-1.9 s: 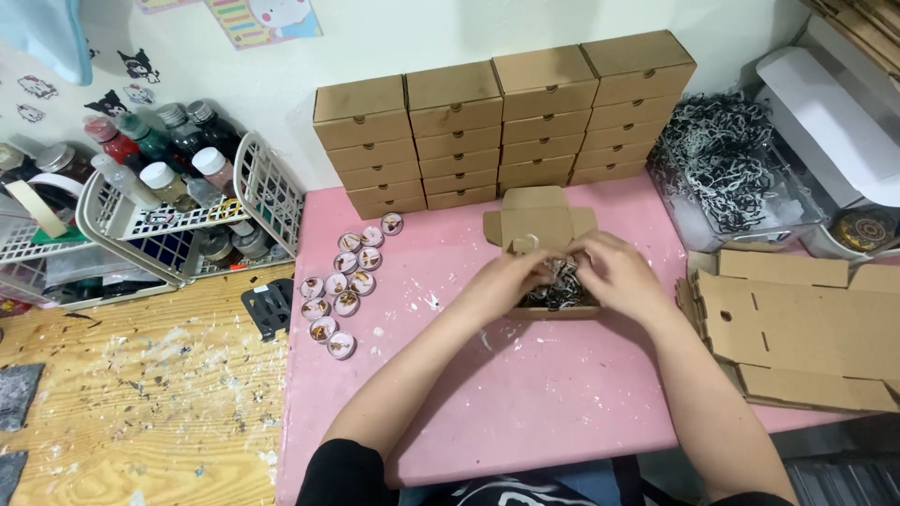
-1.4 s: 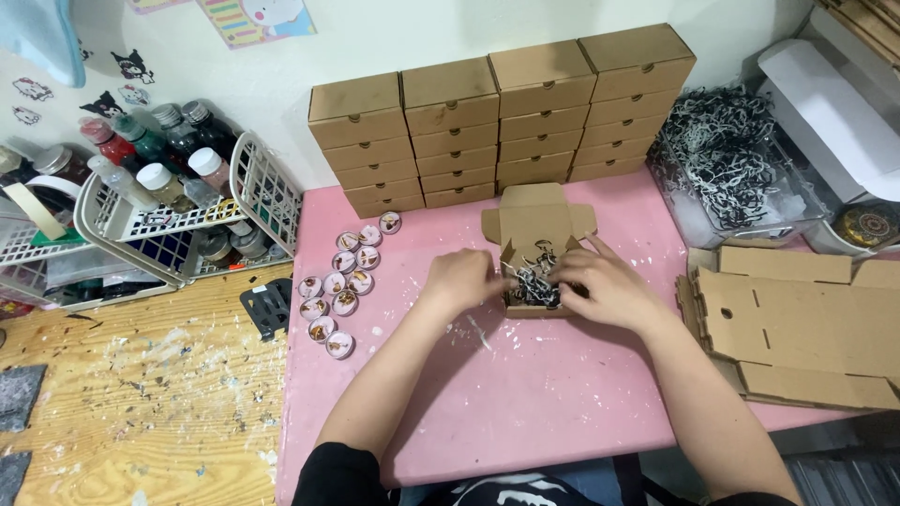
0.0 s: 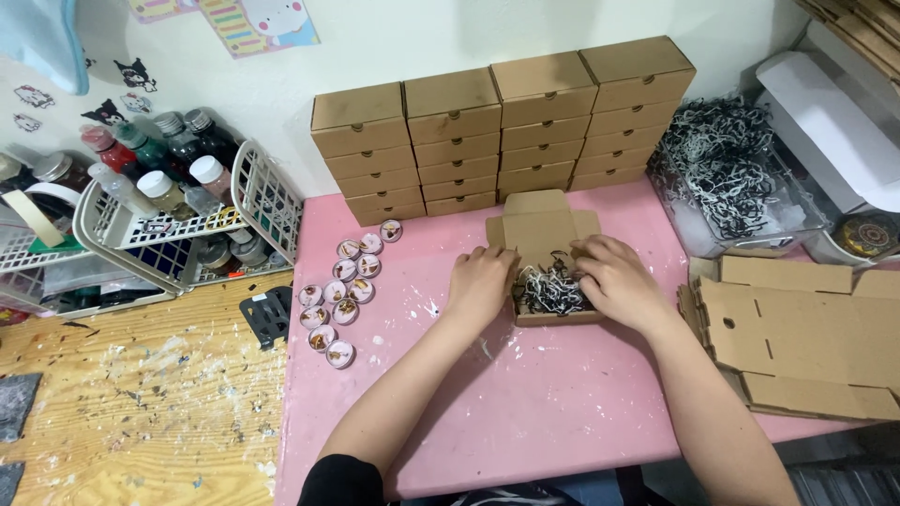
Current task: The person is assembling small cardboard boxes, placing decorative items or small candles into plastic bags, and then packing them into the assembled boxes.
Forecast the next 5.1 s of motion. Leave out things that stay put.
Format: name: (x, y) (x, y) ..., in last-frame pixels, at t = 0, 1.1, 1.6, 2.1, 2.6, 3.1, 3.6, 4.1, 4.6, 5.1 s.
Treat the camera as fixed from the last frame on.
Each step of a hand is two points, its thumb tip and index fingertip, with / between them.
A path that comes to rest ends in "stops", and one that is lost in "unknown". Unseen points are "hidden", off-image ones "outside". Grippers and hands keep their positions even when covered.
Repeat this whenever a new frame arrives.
clear plastic bag: hidden hidden hidden (722, 209) (587, 251) (550, 272) (543, 263) (541, 257) (534, 272) (534, 307)
bunch of black and white shredded paper: (550, 290) (573, 280) (559, 298) stops
left hand: (511, 268)/(509, 262) (573, 331)/(571, 295) (572, 321)/(565, 313) (571, 316)/(562, 311) (541, 251)/(539, 215) (532, 290)/(535, 262) (529, 267)/(519, 252) (540, 286)/(529, 259) (531, 292)/(531, 264) (541, 287)/(541, 266)
right hand: (585, 279)/(578, 276) (665, 221)/(658, 209) (708, 228)/(722, 218) (718, 202)/(721, 194) (611, 239)/(604, 228) (563, 270)/(576, 241) (556, 273)/(564, 238) (557, 275)/(563, 246) (557, 284)/(563, 279) (560, 287)/(556, 284)

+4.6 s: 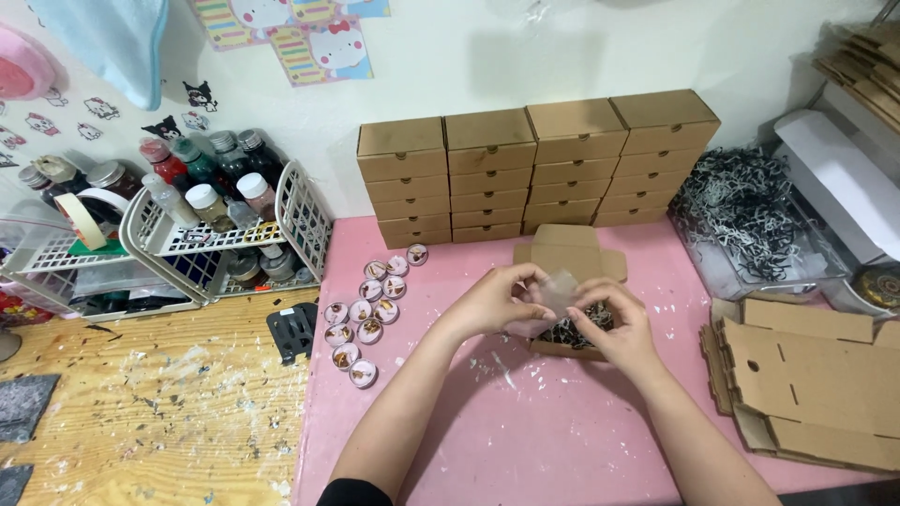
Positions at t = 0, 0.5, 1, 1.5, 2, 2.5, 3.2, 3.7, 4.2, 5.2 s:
clear plastic bag: (550, 301) (549, 335) (541, 349) (522, 301) (430, 233) (434, 233) (471, 263) (548, 359) (559, 349) (552, 339)
small round pink decorated candle: (387, 311) (387, 311) (387, 311) (387, 311) (387, 311) (392, 315) (527, 292) (578, 272) (561, 297) (554, 340)
left hand: (547, 319)/(547, 292) (558, 314)/(559, 294) (549, 320)/(553, 308) (506, 276)/(500, 270) (418, 232)/(409, 227) (421, 234)/(411, 227) (453, 250)/(447, 247) (532, 326)/(530, 321) (554, 334)/(551, 327) (551, 315)/(546, 310)
right hand: (571, 314)/(577, 309) (573, 317)/(570, 314) (569, 322)/(561, 314) (551, 337)/(545, 339) (456, 366)/(453, 345) (392, 330)/(403, 304) (533, 313)/(529, 277) (591, 285)/(586, 257) (578, 304)/(567, 281) (573, 313)/(565, 283)

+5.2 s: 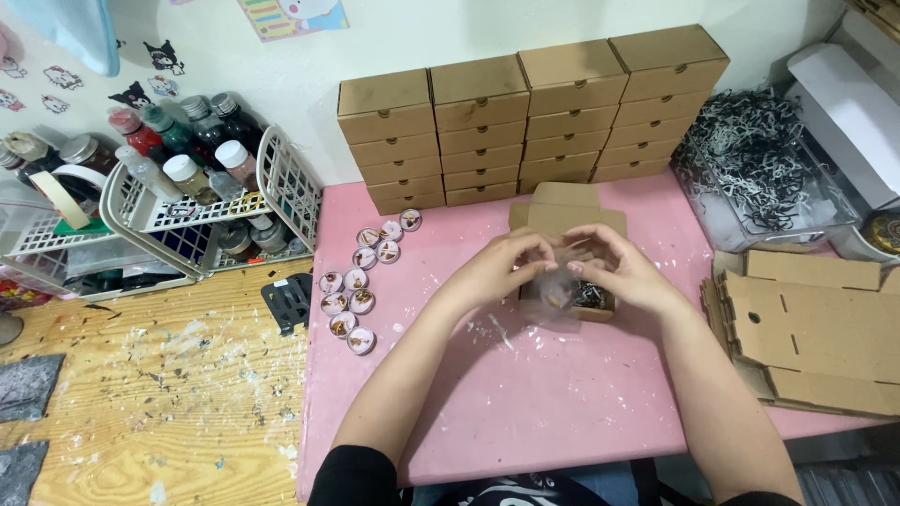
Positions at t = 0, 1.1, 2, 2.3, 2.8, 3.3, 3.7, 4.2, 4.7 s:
small brown cardboard box: (567, 285) (567, 285) (560, 273) (568, 269) (569, 272) (565, 264) (556, 253) stops
clear plastic bag: (554, 295) (568, 277) (558, 273) (566, 274) (567, 282) (563, 271) (554, 258) (548, 254) hidden
small round pink decorated candle: (555, 294) (573, 277) (559, 276) (567, 270) (569, 279) (565, 269) (555, 257) (548, 252) hidden
bunch of black and white shredded paper: (582, 294) (582, 294) (559, 272) (567, 267) (567, 272) (564, 263) (556, 249) (550, 247) hidden
left hand: (552, 270)/(547, 266) (517, 236)/(516, 234) (543, 315)/(524, 235) (551, 313)/(530, 236) (553, 322)/(530, 233) (553, 307)/(503, 229) (548, 292)/(506, 224) (542, 281)/(501, 229) (546, 283)/(505, 226)
right hand: (576, 268)/(566, 238) (581, 266)/(578, 251) (607, 250)/(606, 258) (608, 247)/(595, 247) (611, 258)/(633, 235) (617, 250)/(604, 242) (590, 265)/(599, 224) (586, 257)/(592, 233) (582, 260)/(583, 228)

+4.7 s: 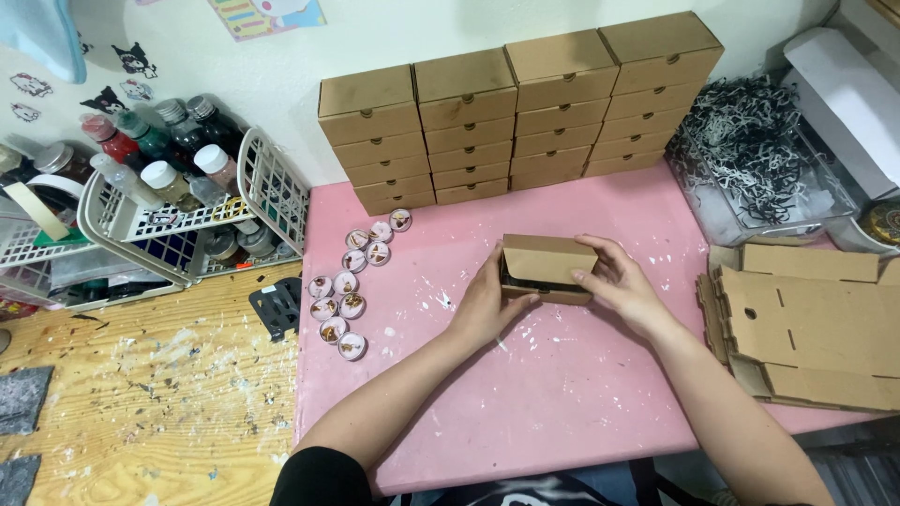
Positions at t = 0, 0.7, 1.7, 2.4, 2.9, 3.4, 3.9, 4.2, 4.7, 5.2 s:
small brown cardboard box: (547, 268) (546, 265) (541, 255) (562, 249) (586, 229) (718, 66) (685, 23) stops
foldable brown cardboard box: (818, 322) (818, 322) (818, 322) (818, 322) (818, 322) (818, 322) (818, 322) (818, 322) (818, 322) (850, 312)
left hand: (539, 300)/(496, 239) (519, 273)/(507, 247) (506, 272)/(491, 225) (528, 285)/(514, 236) (553, 303)/(547, 244) (680, 168)/(658, 91) (673, 102)/(649, 32) (659, 110)/(648, 27) (683, 239)/(687, 197) (720, 344)/(738, 297)
right hand: (576, 275)/(577, 239) (570, 285)/(567, 250) (573, 280)/(588, 220) (607, 243)/(607, 225) (618, 231)/(627, 207) (765, 75)/(776, 64) (724, 19)/(732, 16) (725, 12)/(730, 10) (733, 165)/(748, 167) (747, 272)/(763, 276)

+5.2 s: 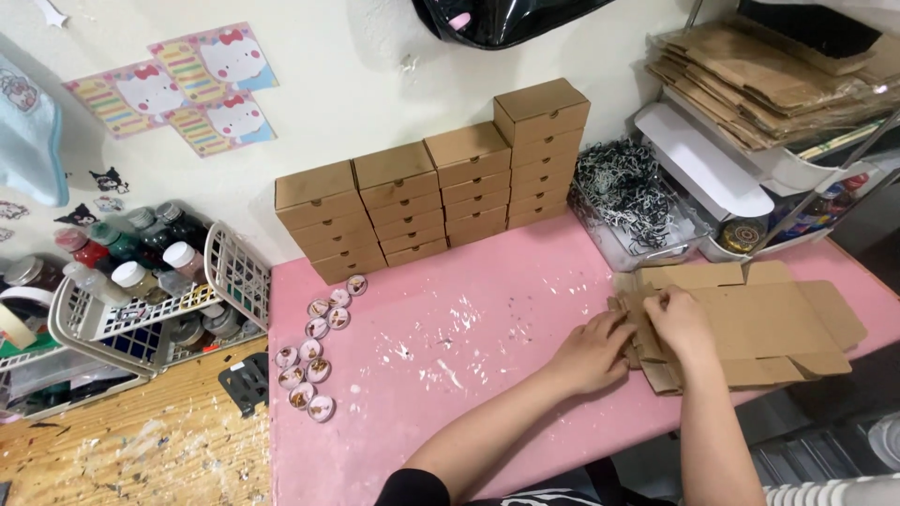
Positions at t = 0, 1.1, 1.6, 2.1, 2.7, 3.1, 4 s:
foldable brown cardboard box: (742, 323) (483, 320) (486, 333) (491, 338) (495, 334) (496, 330) (502, 318)
left hand: (626, 367)/(632, 323) (463, 376)/(440, 302) (465, 363)/(446, 304) (478, 395)/(451, 311) (482, 377)/(465, 313) (479, 356)/(470, 352) (486, 360)/(483, 344)
right hand: (642, 300)/(657, 302) (488, 410)/(475, 402) (542, 379)/(523, 297) (496, 364)/(495, 303) (516, 331)/(504, 307) (511, 337)/(510, 338) (582, 262)/(591, 236)

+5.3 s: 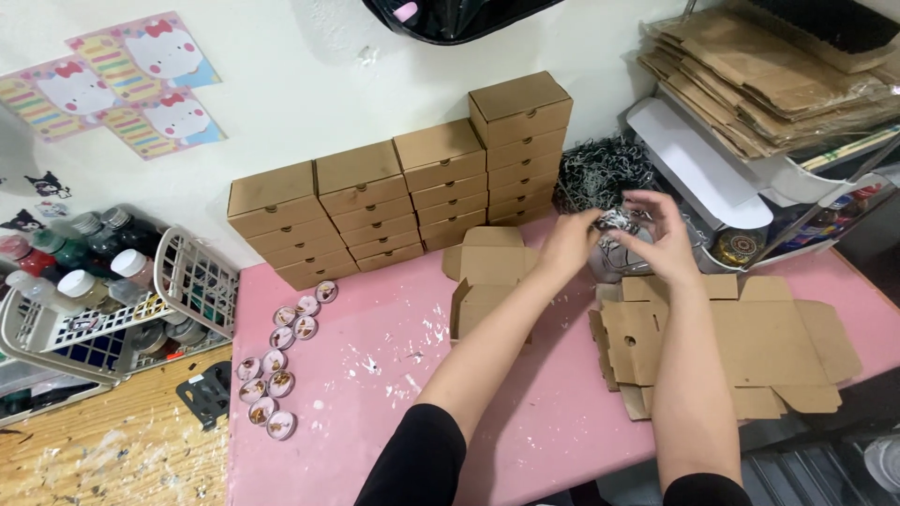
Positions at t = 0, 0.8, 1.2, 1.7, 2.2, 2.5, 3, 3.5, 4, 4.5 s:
foldable brown cardboard box: (488, 305) (488, 305) (488, 305) (488, 305) (488, 305) (488, 305) (492, 327) stops
bunch of black and white shredded paper: (616, 225) (506, 273) (487, 304) (495, 303) (484, 309) (484, 323) (485, 329) (488, 329) (500, 335) (486, 332)
left hand: (598, 233)/(605, 209) (494, 270)/(504, 254) (480, 304)/(492, 293) (473, 312)/(470, 305) (469, 316)/(471, 306) (464, 323)/(466, 300) (459, 308)/(463, 297) (467, 305)/(463, 294) (497, 331)/(481, 317) (477, 324)/(461, 286)
right hand: (613, 235)/(631, 194) (622, 232)/(639, 210) (500, 320)/(489, 260) (503, 317)/(501, 287) (496, 321)/(490, 278) (503, 328)/(496, 311) (511, 324)/(494, 318) (498, 312)/(494, 307) (504, 312)/(506, 316) (485, 313)/(485, 296)

